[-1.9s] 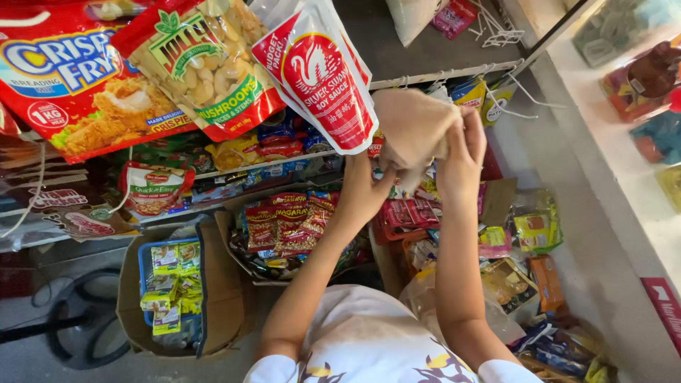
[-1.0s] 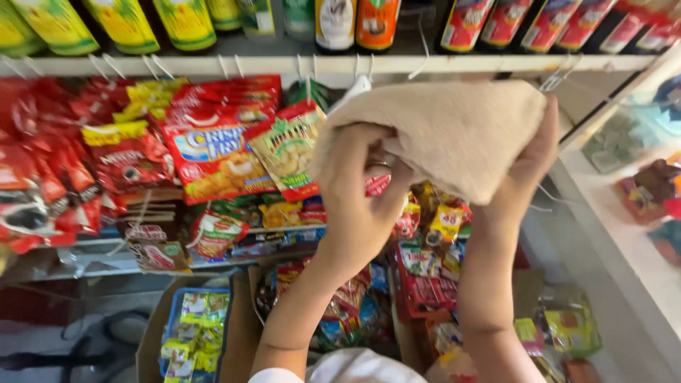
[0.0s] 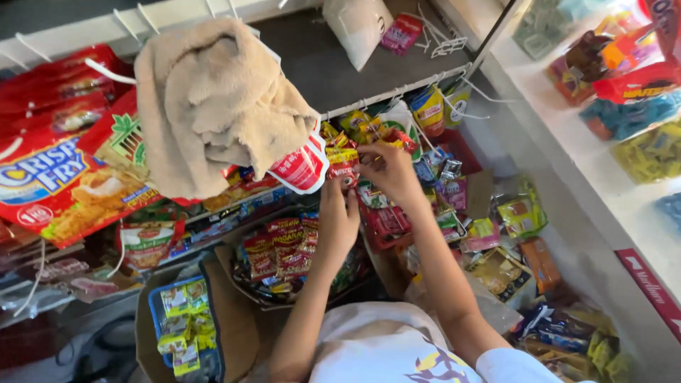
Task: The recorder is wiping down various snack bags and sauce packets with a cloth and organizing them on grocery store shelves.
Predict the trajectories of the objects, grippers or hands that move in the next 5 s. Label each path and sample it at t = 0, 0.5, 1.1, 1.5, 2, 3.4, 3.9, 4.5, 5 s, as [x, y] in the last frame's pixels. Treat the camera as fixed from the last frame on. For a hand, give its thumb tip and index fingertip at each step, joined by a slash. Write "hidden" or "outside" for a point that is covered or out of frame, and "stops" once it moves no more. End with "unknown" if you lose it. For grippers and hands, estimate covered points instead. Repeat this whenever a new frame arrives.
left hand: [352, 192]/[345, 178] [334, 177]/[331, 158] [338, 173]/[337, 157] [336, 176]/[334, 164] [336, 177]/[319, 167] [333, 164]/[330, 152] [330, 172]/[323, 151] [385, 32]/[377, 3] [546, 14]/outside
right hand: [358, 167]/[360, 149] [343, 169]/[340, 161] [343, 165]/[340, 158] [338, 175]/[337, 171] [347, 179]/[352, 160] [340, 164]/[334, 158] [344, 162]/[344, 152] outside outside

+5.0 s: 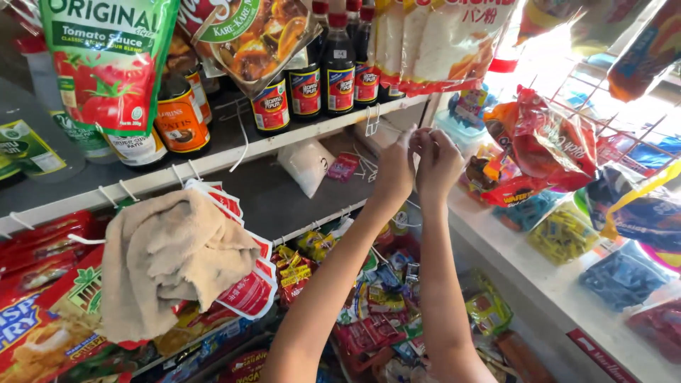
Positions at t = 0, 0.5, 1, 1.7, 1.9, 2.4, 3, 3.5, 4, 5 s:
white wire display hook: [381, 122] [283, 150] [228, 162] [247, 166] stops
white wire display hook: [240, 133] [240, 133] [240, 133] [223, 115] [222, 117] [217, 142] [215, 129] [320, 129] [319, 141] [287, 178]
left hand: [414, 145]/[418, 126] [330, 171]/[331, 156] [276, 179]/[276, 161] [219, 157]/[218, 147] [218, 159]/[223, 150] [248, 210]/[221, 176] [250, 188]/[263, 154] [351, 173]/[353, 149] [339, 155]/[346, 147] [273, 244]/[272, 235]
right hand: [428, 133]/[421, 136] [345, 160]/[342, 159] [278, 170]/[279, 169] [225, 169]/[219, 139] [219, 165]/[216, 148] [244, 193]/[235, 172] [281, 182]/[277, 175] [362, 168]/[363, 166] [352, 155]/[352, 155] [290, 224]/[293, 218]

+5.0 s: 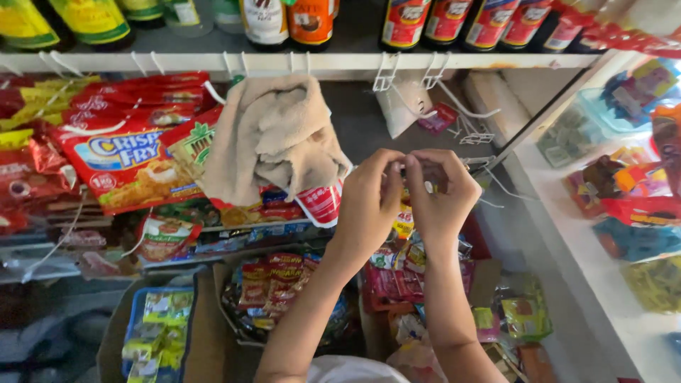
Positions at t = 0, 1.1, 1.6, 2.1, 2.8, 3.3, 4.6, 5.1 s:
beige cloth: [275, 136] hidden hidden hidden [328, 71] [246, 278] [319, 308] [247, 328]
red Nagaraya nut bag: hidden [302, 304] [320, 300] [317, 306] [258, 292] [210, 297] [268, 351] [263, 284]
left hand: [396, 165]/[398, 157] [287, 316]/[290, 317] [300, 299]/[295, 291] [304, 294]/[313, 294] [224, 297]/[239, 280] [223, 318]/[238, 288] [254, 368]/[261, 355] [220, 330]/[240, 305]
right hand: [415, 154]/[419, 149] [317, 317]/[315, 315] [334, 303]/[339, 306] [328, 317]/[329, 317] [344, 97]/[367, 87] [200, 367]/[176, 333] [295, 290]/[292, 281] [222, 371]/[214, 337]

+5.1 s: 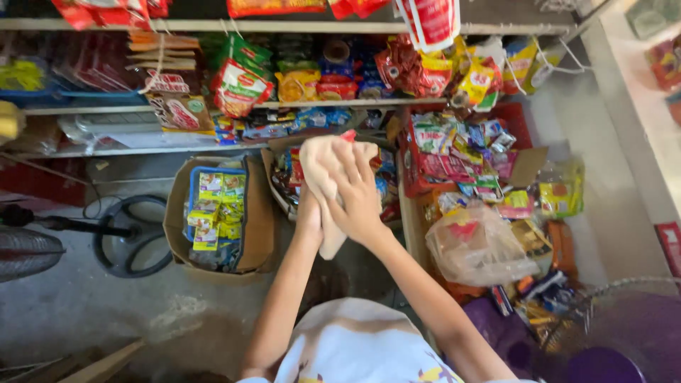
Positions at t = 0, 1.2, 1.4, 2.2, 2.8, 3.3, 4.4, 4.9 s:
beige cloth: [328, 181] [389, 146] [348, 170] [329, 190] [404, 151] [373, 189] [421, 147] [388, 155]
red Nagaraya nut bag: [347, 140] [348, 166] [327, 155] [351, 152] [334, 186] [333, 175] [331, 192] [357, 178]
left hand: [315, 171]/[325, 158] [340, 178]/[322, 163] [333, 171]/[327, 155] [326, 188]/[345, 172] [311, 181]/[336, 172] [310, 178]/[339, 169] [321, 193]/[344, 195] [388, 215]/[365, 176]
right hand: [328, 194]/[324, 162] [373, 158]/[384, 149] [345, 187]/[350, 172] [327, 211]/[318, 182] [403, 161]/[395, 153] [374, 192]/[384, 179] [419, 161]/[410, 156] [374, 169]/[378, 151]

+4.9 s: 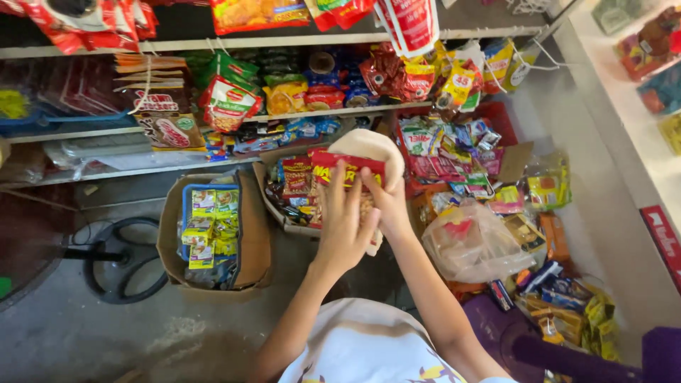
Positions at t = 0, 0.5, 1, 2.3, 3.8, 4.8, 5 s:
beige cloth: [375, 154] [404, 145] [356, 170] [361, 163] hidden [392, 154] [392, 154]
red Nagaraya nut bag: [347, 179] [343, 197] [348, 218] [321, 177] [511, 42] outside outside
left hand: [380, 213]/[354, 176] [317, 181]/[323, 176] [337, 190]/[346, 184] [302, 169]/[315, 168] [494, 9]/[500, 19] outside outside
right hand: [362, 169]/[365, 152] [386, 154]/[402, 137] [351, 184]/[355, 161] [363, 164]/[369, 159] [534, 13]/[534, 10] outside outside

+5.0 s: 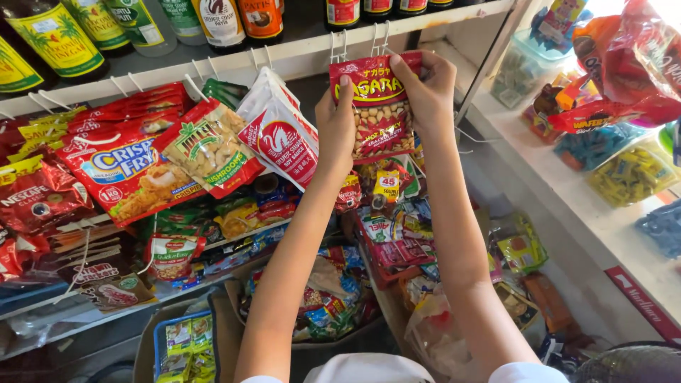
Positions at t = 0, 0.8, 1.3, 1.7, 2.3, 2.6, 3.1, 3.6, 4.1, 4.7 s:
beige cloth: [328, 279] [328, 279] [328, 279] [328, 279] [328, 279] [328, 279] [328, 279] [295, 288] [291, 294] [190, 377]
red Nagaraya nut bag: [376, 106] [367, 92] [344, 76] [330, 65] [320, 103] hidden hidden hidden hidden hidden
red Nagaraya nut bag: [288, 273] [288, 273] [288, 273] [288, 273] [288, 273] [288, 273] [288, 273] [288, 273] [289, 293] [324, 321]
left hand: [344, 77]/[361, 85] [359, 113]/[350, 81] [356, 104]/[345, 70] [345, 92]/[332, 58] [368, 193]/[371, 174] [326, 273]/[328, 266] [302, 322]/[303, 322] [303, 304]/[295, 299] [306, 305]/[300, 295] [322, 329]/[313, 306]
right hand: [396, 55]/[396, 61] [389, 84]/[404, 63] [350, 98]/[351, 68] [337, 96]/[338, 57] [360, 183]/[351, 160] [344, 253]/[337, 249] [323, 310]/[329, 292] [309, 298]/[318, 284] [338, 295]/[349, 275] [285, 311]/[280, 294]

